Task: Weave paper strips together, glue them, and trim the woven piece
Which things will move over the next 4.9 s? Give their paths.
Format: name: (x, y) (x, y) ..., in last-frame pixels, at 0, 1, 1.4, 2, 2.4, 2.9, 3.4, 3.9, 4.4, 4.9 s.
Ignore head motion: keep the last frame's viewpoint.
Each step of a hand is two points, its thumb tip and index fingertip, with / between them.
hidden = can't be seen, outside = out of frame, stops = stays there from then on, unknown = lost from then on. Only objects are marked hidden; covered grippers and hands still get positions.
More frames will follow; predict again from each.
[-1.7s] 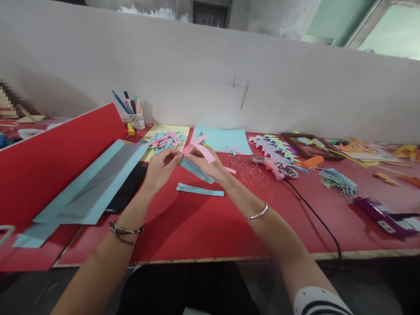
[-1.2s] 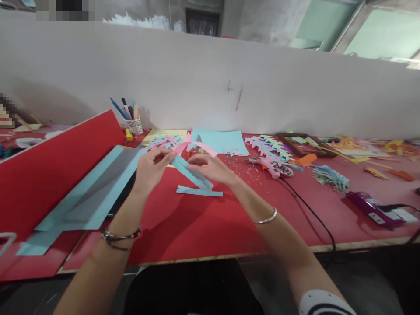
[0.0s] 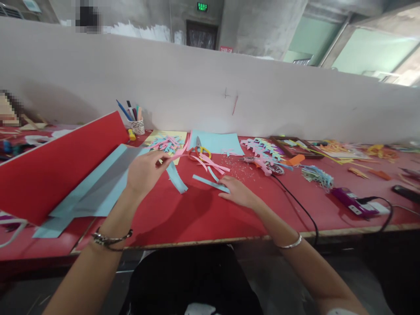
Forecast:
woven pink and blue paper strips: (173, 168) (179, 168) (185, 173) (187, 174) (187, 175) (190, 179) (191, 182) stops
folded light blue paper strip: (211, 184) (231, 186) (208, 167) (213, 172) (216, 176) (213, 188) (216, 180) (211, 196) (208, 191) (205, 195)
left hand: (171, 158)/(170, 162) (177, 155)/(178, 158) (185, 160)/(186, 164) (189, 161)/(187, 165) (188, 163)/(187, 165) (193, 165)/(189, 172) (193, 167)/(189, 174) (193, 172)/(192, 176) stops
right hand: (218, 194)/(215, 189) (233, 156)/(230, 143) (217, 148)/(220, 149) (212, 167)/(203, 151) (211, 160)/(203, 160) (216, 172)/(208, 158) (219, 169)/(207, 164) (212, 173)/(217, 172) (215, 174)/(210, 175) (210, 170)/(216, 178)

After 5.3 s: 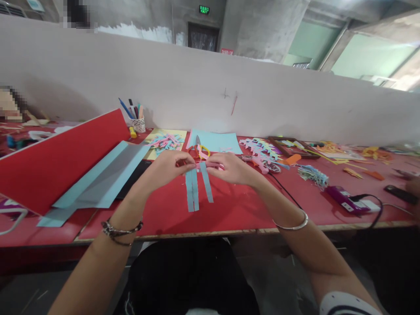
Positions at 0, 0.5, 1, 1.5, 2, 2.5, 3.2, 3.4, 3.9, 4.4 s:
woven pink and blue paper strips: (192, 179) (192, 179) (192, 178) (191, 178) (191, 179) (193, 179) (195, 179) (195, 178) (199, 178) (218, 183)
folded light blue paper strip: (207, 182) (211, 180) (206, 171) (201, 179) (201, 183) (201, 182) (202, 182) (202, 181) (205, 180) (226, 183)
left hand: (197, 165)/(194, 170) (196, 166)/(194, 170) (196, 165)/(193, 169) (195, 165)/(193, 169) (194, 166)/(192, 170) (196, 164)/(193, 168) (198, 163)/(195, 169) (197, 164)/(195, 168) (196, 164)/(197, 168) (208, 177)/(202, 184)
right hand: (210, 168)/(218, 173) (205, 168)/(208, 173) (204, 160)/(197, 159) (207, 167)/(201, 169) (200, 162)/(200, 166) (200, 163)/(192, 163) (199, 163)/(198, 165) (200, 163)/(200, 165) (205, 162)/(205, 166) (211, 166)/(211, 170)

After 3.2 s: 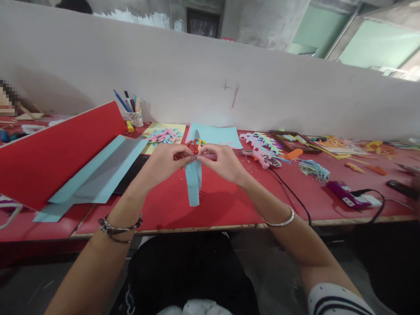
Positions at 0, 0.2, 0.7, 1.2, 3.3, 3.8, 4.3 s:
woven pink and blue paper strips: (193, 174) (193, 172) (196, 173) (216, 178) (196, 194) stops
folded light blue paper strip: (199, 177) (200, 176) (203, 175) (225, 177) (207, 186) (206, 187) (203, 187)
left hand: (195, 158)/(192, 164) (195, 158)/(193, 162) (194, 158)/(195, 162) (206, 172)/(200, 179) (182, 197)/(187, 196) (183, 200)/(186, 195) (182, 198)/(184, 199)
right hand: (197, 158)/(196, 159) (198, 157)/(198, 160) (203, 157)/(202, 161) (209, 160)/(209, 164) unknown

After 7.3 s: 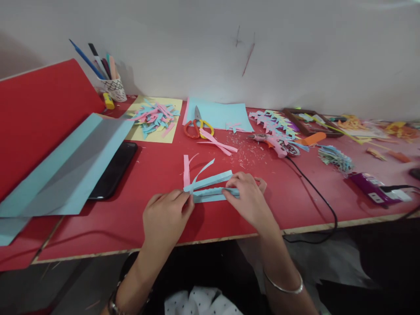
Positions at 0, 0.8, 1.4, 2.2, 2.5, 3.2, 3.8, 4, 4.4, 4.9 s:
woven pink and blue paper strips: (199, 192) (189, 190) (191, 190) (192, 190) (190, 189) (187, 184) (190, 188) (191, 189) (191, 189) (186, 188)
folded light blue paper strip: (210, 180) (224, 176) (205, 183) (207, 178) (194, 172) hidden hidden hidden hidden hidden
pink paper strip: (220, 145) (220, 145) (220, 145) (220, 145) (220, 145) (220, 145) (223, 146) (230, 140) (213, 161) (198, 189)
left hand: (188, 195)/(186, 202) (193, 195)/(185, 198) (183, 191)/(177, 205) (185, 193)/(177, 200) (186, 194)/(177, 199) (182, 187)/(175, 198) stops
right hand: (225, 188)/(226, 192) (185, 180)/(179, 171) (212, 188)/(206, 181) (204, 181)/(205, 181) (186, 179)/(183, 175) (191, 181)/(187, 166) (231, 153)/(231, 154) (235, 145)/(238, 150) (219, 171)/(220, 177) (202, 200)/(198, 204)

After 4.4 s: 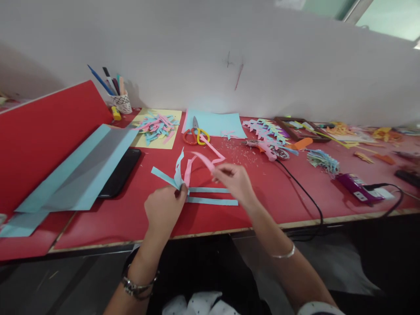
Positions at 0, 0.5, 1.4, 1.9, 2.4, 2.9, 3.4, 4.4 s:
woven pink and blue paper strips: (188, 189) (185, 188) (186, 189) (187, 189) (194, 191) (198, 194) (199, 186) (198, 186)
pink paper strip: (207, 163) (194, 188) (190, 222) (189, 230) (186, 230) (188, 227) (201, 220) (200, 219)
left hand: (182, 186)/(174, 200) (181, 188)/(173, 199) (181, 186)/(174, 200) (182, 186)/(172, 201) (190, 197)/(185, 195) (181, 208)/(191, 203) (194, 211)/(197, 195) (196, 215)/(197, 198)
right hand: (212, 171)/(213, 177) (198, 197)/(195, 202) (193, 224)/(181, 216) (193, 229)/(186, 215) (191, 233)/(187, 215) (209, 210)/(205, 203) (214, 190)/(206, 183) (215, 193)/(218, 193)

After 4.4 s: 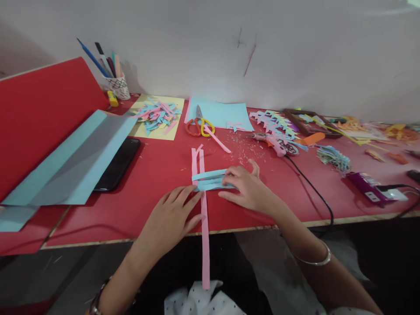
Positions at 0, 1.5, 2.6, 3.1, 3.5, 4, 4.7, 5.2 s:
pink paper strip: (204, 217) (204, 218) (204, 219) (205, 215) (205, 215) (204, 205) (201, 174) (201, 167)
left hand: (200, 212)/(201, 194) (201, 210)/(204, 193) (199, 209)/(200, 191) (198, 181)/(189, 177) (191, 172)/(184, 185) (190, 170)/(184, 186) (189, 171)/(186, 184) (190, 171)/(186, 183)
right hand: (221, 190)/(224, 190) (216, 185)/(213, 182) (220, 173)/(211, 175) (200, 172)/(192, 176) (214, 200)/(207, 185) (208, 219)/(201, 222) (201, 170)/(202, 158) (205, 192)/(201, 192)

